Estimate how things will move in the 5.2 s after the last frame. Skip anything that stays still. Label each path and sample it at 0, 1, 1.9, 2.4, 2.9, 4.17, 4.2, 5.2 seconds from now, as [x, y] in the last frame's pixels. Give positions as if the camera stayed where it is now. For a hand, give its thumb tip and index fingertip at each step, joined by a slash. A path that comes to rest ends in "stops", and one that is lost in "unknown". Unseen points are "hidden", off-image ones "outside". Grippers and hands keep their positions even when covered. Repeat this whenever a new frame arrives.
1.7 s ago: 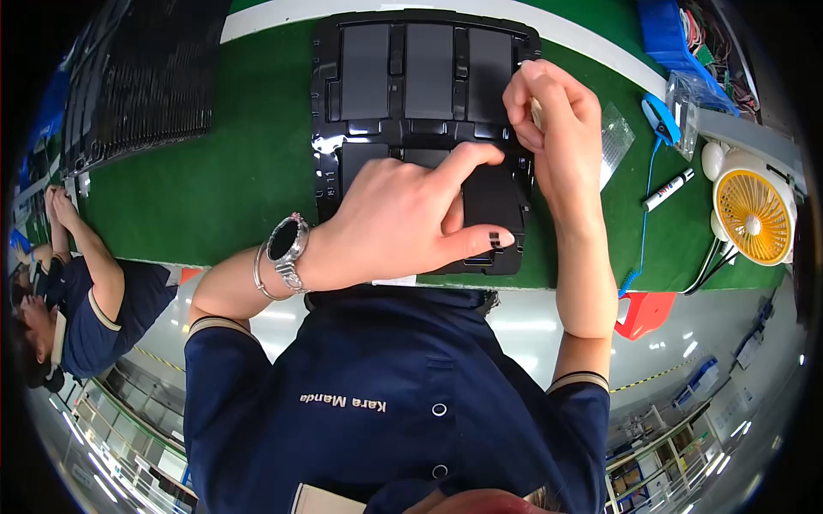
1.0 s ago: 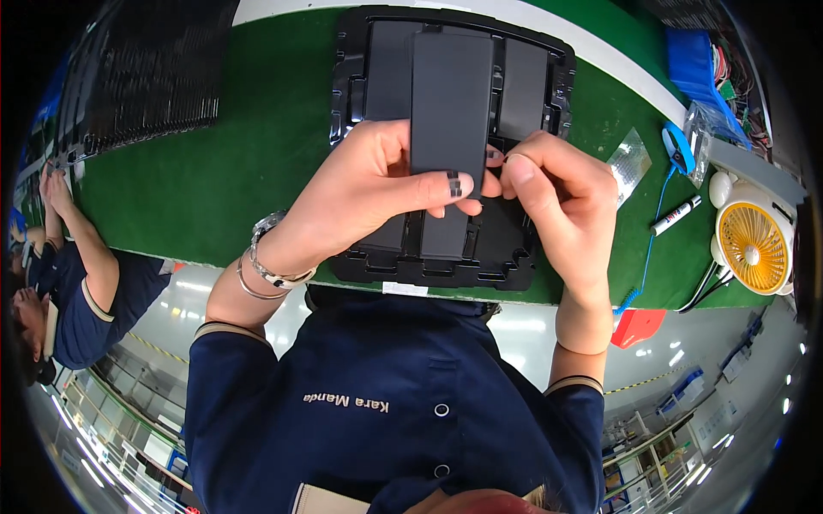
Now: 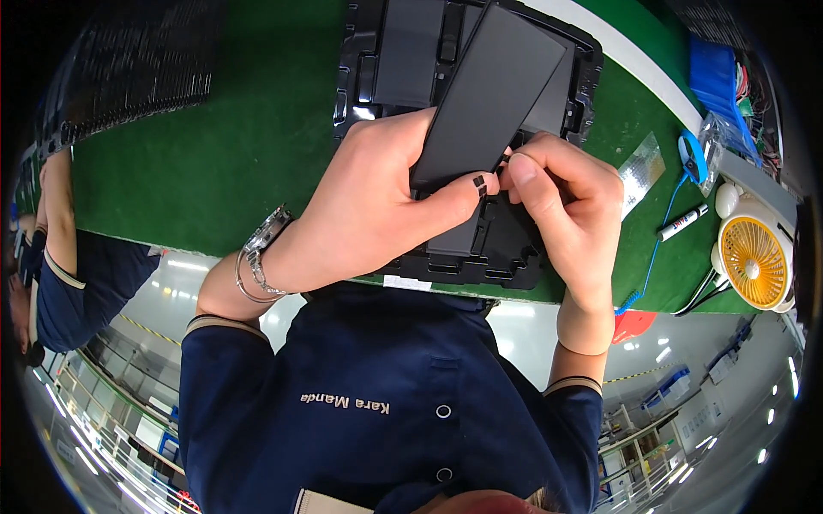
black flat battery: [489, 103] [486, 108] [420, 75] [502, 239] [501, 211] [522, 290] [529, 317] [549, 236]
left hand: [477, 181]/[487, 155] [475, 185]/[486, 160] [441, 124]/[433, 71] [470, 223]/[461, 140] [471, 226]/[461, 155] [453, 210]/[478, 209] [451, 201]/[489, 237] [386, 174]/[398, 142]
right hand: [510, 163]/[509, 173] [510, 166]/[510, 177] [628, 101]/[641, 100] [505, 214]/[494, 208] [493, 213]/[495, 216] [516, 200]/[517, 165] [524, 195]/[530, 150] [562, 196]/[560, 168]

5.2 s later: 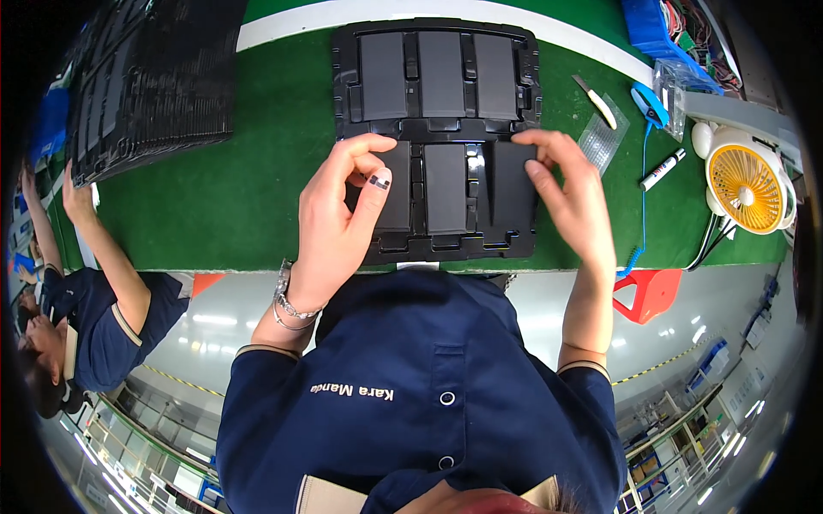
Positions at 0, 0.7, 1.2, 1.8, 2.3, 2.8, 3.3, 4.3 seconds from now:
black flat battery: [513, 186] [489, 171] stops
black flat battery: [445, 188] [443, 175] [404, 147] [419, 151] [409, 154] [449, 194] [450, 211] [436, 186]
black flat battery: [393, 190] [393, 190] [393, 190] [393, 190] [393, 190] [393, 190] [393, 190] [383, 168]
left hand: [381, 172]/[386, 147] [386, 180]/[402, 196] [424, 187]/[428, 146] [435, 204]/[405, 146] [432, 206]/[402, 145] [425, 187]/[466, 213] [442, 193]/[474, 212] [348, 189]/[345, 141]
right hand: [535, 168]/[527, 144] [449, 223]/[453, 201] [473, 188]/[477, 174] [446, 193]/[450, 192] [445, 190]/[441, 190] [473, 158]/[469, 137] [482, 158]/[475, 138] [402, 167]/[400, 115]

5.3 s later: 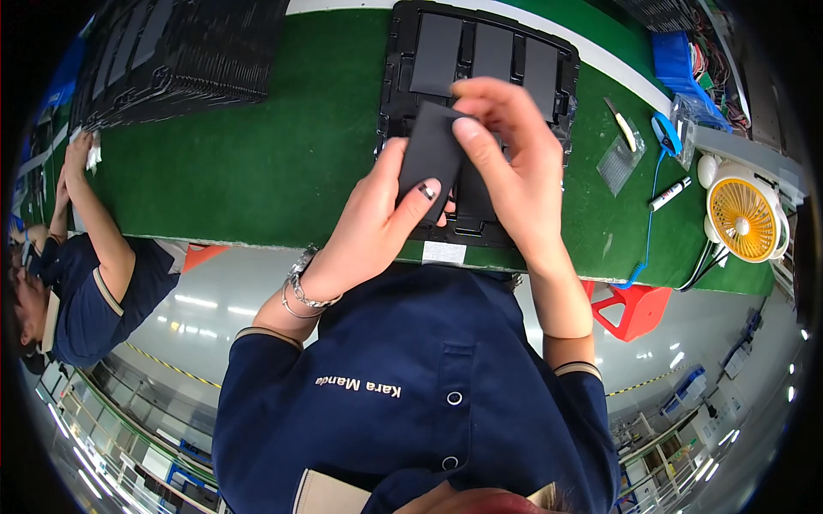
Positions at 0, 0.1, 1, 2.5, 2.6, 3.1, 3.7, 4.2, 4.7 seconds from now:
black flat battery: [432, 157] [417, 145] [424, 138] [447, 176] [437, 172] [428, 167] hidden hidden hidden
black flat battery: [436, 54] [436, 54] [436, 54] [436, 54] [436, 54] [437, 59] [425, 128] stops
left hand: [438, 183]/[434, 151] [420, 163]/[423, 144] [449, 187]/[419, 125] [442, 180]/[479, 205] [430, 181]/[467, 197] [403, 199]/[403, 128] [376, 123]/[420, 114] [454, 185]/[435, 121] [445, 187]/[415, 118]
right hand: [461, 126]/[465, 101] [481, 134]/[483, 119] [465, 175]/[464, 176] [588, 493]/[715, 423] [538, 481]/[684, 456] [443, 87]/[438, 31] [439, 188]/[446, 169] [472, 170]/[469, 171] [462, 175]/[469, 173]

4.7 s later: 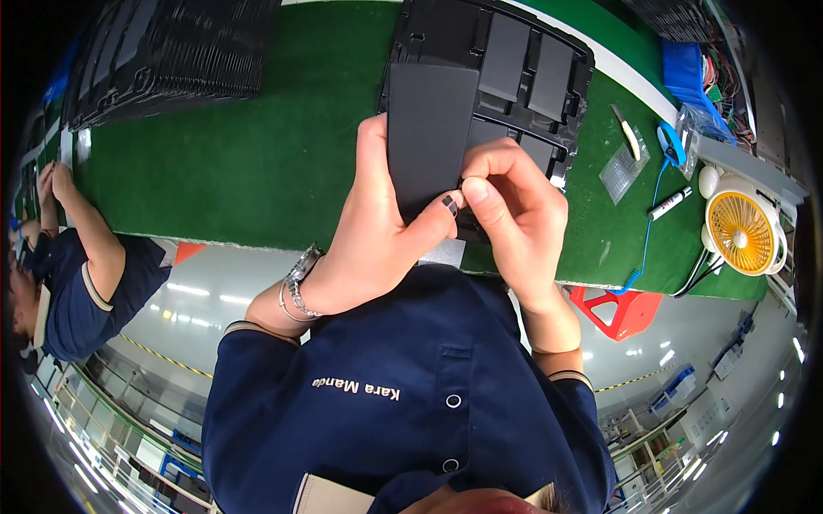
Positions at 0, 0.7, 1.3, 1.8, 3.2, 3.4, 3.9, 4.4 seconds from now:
black flat battery: [430, 139] [445, 148] [471, 161] [441, 33] [436, 68] stops
black flat battery: [504, 57] [504, 57] [504, 57] [504, 57] [522, 92] [454, 111] [451, 128] [451, 133]
left hand: [443, 195]/[415, 121] [450, 186]/[456, 143] [440, 165]/[482, 194] [421, 54]/outside [434, 125]/[456, 122] [421, 119]/[458, 112] [473, 186]/[458, 129] [466, 188]/[444, 127]
right hand: [462, 184]/[470, 181] [504, 157]/[491, 118] [539, 130]/[537, 113] [478, 215]/[485, 159] [535, 89]/[543, 83] [479, 194]/[483, 182] [495, 171]/[490, 172] [483, 179]/[484, 175]

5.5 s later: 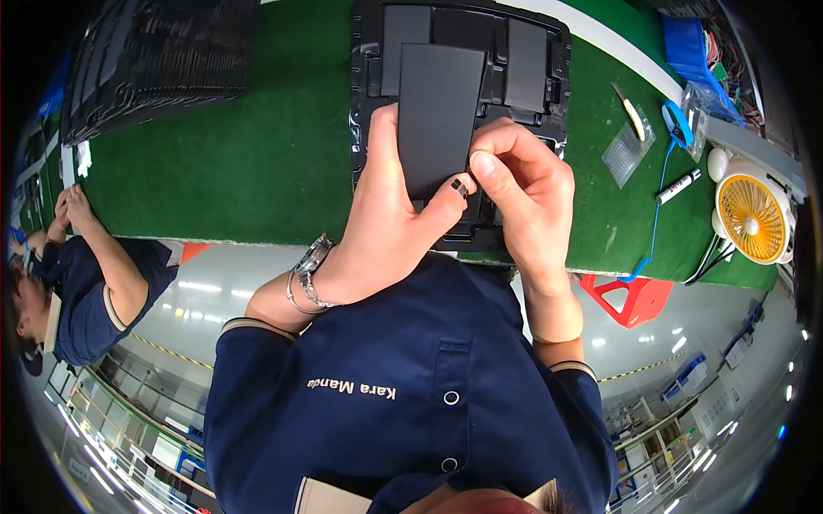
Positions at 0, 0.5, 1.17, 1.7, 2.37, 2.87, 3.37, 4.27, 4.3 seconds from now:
black flat battery: [438, 120] [491, 171] [469, 107] [461, 82] [476, 58] stops
black flat battery: [526, 66] [526, 66] [526, 66] [542, 83] [526, 108] [491, 101] [479, 102] [518, 180] [519, 180]
left hand: [458, 174]/[427, 110] [478, 164]/[516, 222] [441, 112]/[494, 151] [432, 95]/[477, 103] [457, 123]/[475, 98] [482, 163]/[471, 100] [472, 168]/[444, 92] [490, 173]/[524, 225] [491, 175]/[524, 226]
right hand: [475, 158]/[470, 164] [520, 127]/[521, 142] [527, 91]/[525, 41] [526, 117]/[537, 85] [516, 167]/[517, 162] [510, 150]/[503, 154] [503, 153]/[494, 150] [530, 124]/[534, 133] [528, 124]/[537, 136]

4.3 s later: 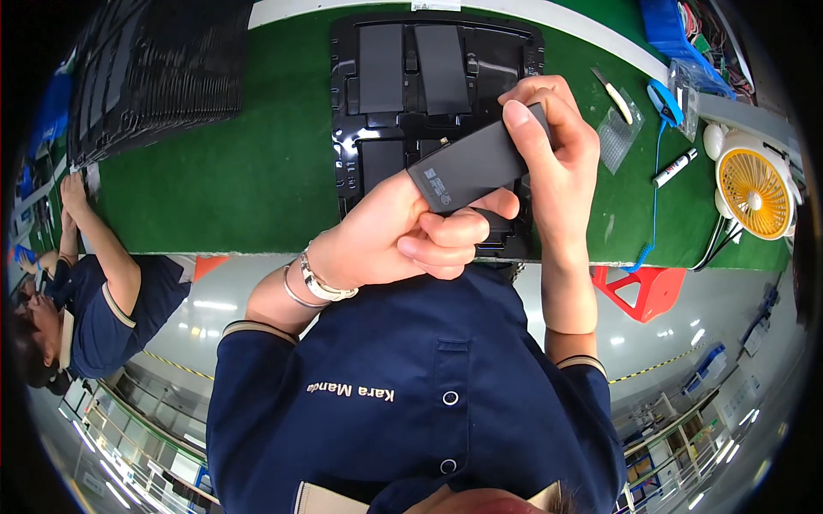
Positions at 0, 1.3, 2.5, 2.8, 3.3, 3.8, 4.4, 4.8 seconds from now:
black flat battery: [478, 161] [510, 65] [520, 68] stops
black plastic battery tray: [438, 127] [438, 127] [438, 127] [438, 127] [430, 102] [147, 9] [141, 16] [135, 20]
left hand: [469, 167]/[506, 213] [428, 111]/[456, 73] [312, 116]/[290, 79] [328, 134]/[314, 101] [335, 142]/[286, 75] [66, 115]/[77, 98] [90, 72]/[91, 67] [92, 74]/[93, 80]
right hand: [501, 112]/[514, 125] [498, 71]/[503, 32] [503, 82]/[523, 92] [510, 91]/[513, 90] [532, 60]/[546, 93] [518, 46]/[510, 65] [500, 66]/[491, 80] [485, 80]/[478, 93]

